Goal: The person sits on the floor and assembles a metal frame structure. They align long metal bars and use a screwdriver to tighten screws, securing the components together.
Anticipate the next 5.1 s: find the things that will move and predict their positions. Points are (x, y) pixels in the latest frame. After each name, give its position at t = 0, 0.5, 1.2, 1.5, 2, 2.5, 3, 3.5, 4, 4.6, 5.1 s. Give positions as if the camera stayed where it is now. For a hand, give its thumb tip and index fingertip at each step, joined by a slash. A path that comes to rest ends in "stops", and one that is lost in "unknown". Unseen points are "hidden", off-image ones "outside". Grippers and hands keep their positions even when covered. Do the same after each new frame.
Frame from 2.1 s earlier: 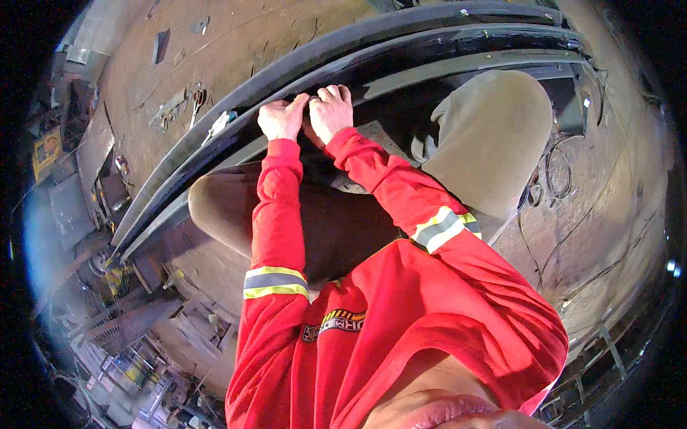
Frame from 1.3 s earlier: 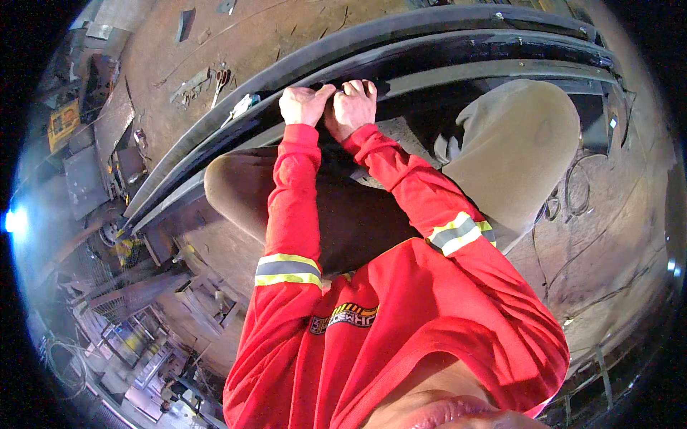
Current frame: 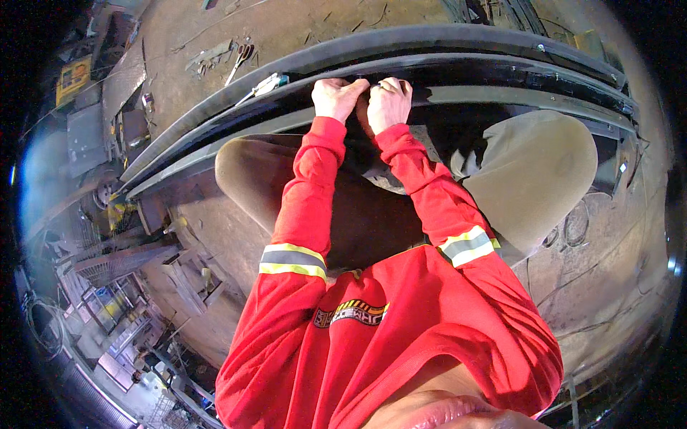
yellow and black screwdriver: hidden hidden (206, 74) (290, 96) (317, 82) (346, 70) (371, 82) (388, 91) (416, 99) (251, 55) (299, 109)
small black threaded fitting: hidden (366, 82) (365, 84) (363, 86) (359, 86) (363, 89) (362, 94) (362, 98) (362, 98) (360, 91) (371, 90)
left hand: (363, 83)/(351, 92) (287, 63)/(265, 69) (171, 85)/(178, 79) (268, 94)/(269, 89) (309, 77)/(308, 69) (354, 79)/(356, 66) (402, 83)/(400, 71) (465, 97)/(465, 81) (445, 117)/(462, 96) (218, 66)/(216, 62) (284, 116)/(288, 113)
right hand: (369, 94)/(370, 95) (354, 91)/(376, 94) (360, 94)/(376, 94) (357, 96)/(372, 94) (355, 95)/(369, 95) (353, 97)/(367, 95) (360, 103)/(366, 98) (358, 111)/(367, 106) (356, 114)/(367, 110) (356, 103)/(371, 104) (367, 101)/(379, 103)

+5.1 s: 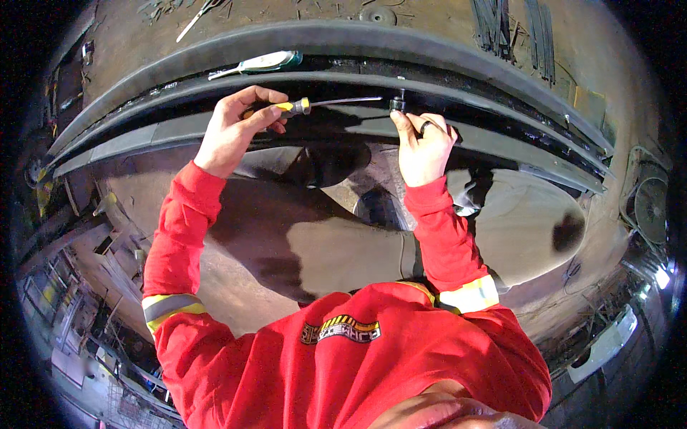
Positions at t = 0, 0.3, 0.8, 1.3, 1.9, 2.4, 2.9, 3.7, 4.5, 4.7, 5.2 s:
yellow and black screwdriver: (305, 105) (317, 115) (327, 105) hidden hidden hidden (285, 89) (326, 97) (425, 106) (452, 112) hidden
small black threaded fitting: (398, 103) (398, 107) (395, 108) (391, 103) (386, 96) (386, 90) (388, 98) (399, 97) (390, 99) stops
left hand: (281, 111)/(286, 106) (292, 120)/(295, 113) (310, 117)/(319, 91) (425, 134)/(456, 118) (499, 156)/(500, 145) (497, 143)/(493, 133) (268, 113)/(277, 98) (320, 108)/(313, 88) (532, 158)/(540, 127) (547, 178)/(543, 161) (503, 151)/(508, 143)
right hand: (392, 116)/(402, 121) (392, 119)/(404, 120) (388, 122)/(400, 121) (387, 130)/(397, 123) (394, 127)/(415, 111) (387, 118)/(407, 117) (391, 108)/(412, 117) (401, 111)/(421, 114) (403, 110)/(413, 113) (398, 107)/(408, 112) (398, 110)/(410, 118)

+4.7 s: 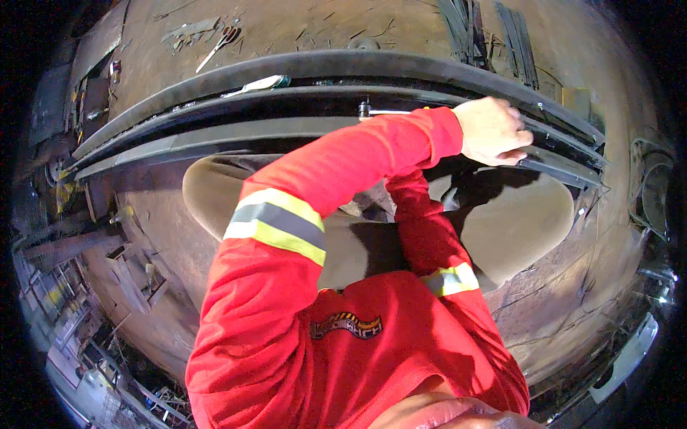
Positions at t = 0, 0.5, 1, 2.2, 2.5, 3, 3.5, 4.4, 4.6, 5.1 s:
yellow and black screwdriver: (416, 110) hidden hidden (307, 118) (308, 119) (305, 118) (344, 89) (307, 117) (306, 118) (312, 116)
left hand: (518, 158)/(510, 141) (482, 150)/(487, 143) (529, 98)/(533, 80) (306, 126)/(305, 111) (307, 127)/(305, 114) (307, 124)/(302, 113) (355, 94)/(350, 82) (304, 124)/(300, 111) (301, 125)/(298, 112) (309, 124)/(309, 108)
right hand: (375, 115)/(383, 118) (374, 118)/(385, 123) (378, 123)/(389, 130) (377, 125)/(394, 129) (378, 124)/(392, 130) (376, 127)/(390, 129) (375, 128)/(390, 126) (378, 124)/(384, 117) stops

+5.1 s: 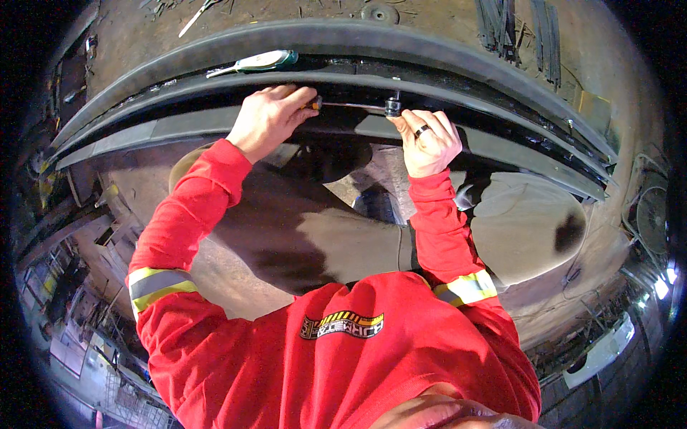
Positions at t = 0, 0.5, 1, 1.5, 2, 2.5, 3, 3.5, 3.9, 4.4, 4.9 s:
yellow and black screwdriver: (318, 104) (327, 108) (329, 104) (354, 104) (450, 111) (447, 123) (448, 119) (450, 115) (416, 111) (363, 109) (301, 112)
small black threaded fitting: (393, 106) (391, 107) (387, 108) (387, 108) (378, 98) (382, 110) (386, 97) (388, 105) (388, 101) (382, 102) (389, 104)
left hand: (314, 113)/(313, 94) (323, 117)/(318, 99) (315, 89)/(304, 74) (319, 61)/(333, 63) (522, 167)/(519, 155) (500, 163)/(502, 155) (500, 147)/(499, 140) (492, 146)/(492, 139) (506, 150)/(507, 145) (549, 162)/(550, 157) (299, 123)/(294, 107)
right hand: (396, 118)/(406, 113) (396, 120)/(408, 119) (400, 123)/(410, 122) (393, 123)/(407, 123) (379, 128)/(386, 111) (387, 133)/(410, 114) (390, 125)/(413, 108) (391, 133)/(411, 120) (390, 129)/(407, 119) (388, 128)/(403, 121) (393, 116)/(406, 121)

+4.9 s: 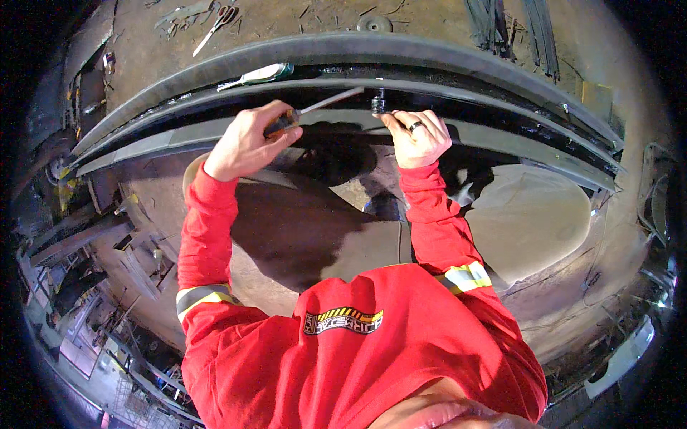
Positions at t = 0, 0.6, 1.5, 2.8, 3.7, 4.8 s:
yellow and black screwdriver: (296, 115) (306, 113) (309, 114) (308, 115) (330, 107) hidden
left hand: (294, 124)/(290, 111) (311, 120)/(301, 109) (312, 121)/(305, 107) (313, 118)/(306, 110) (324, 124)/(327, 95) (507, 140)/(494, 128)

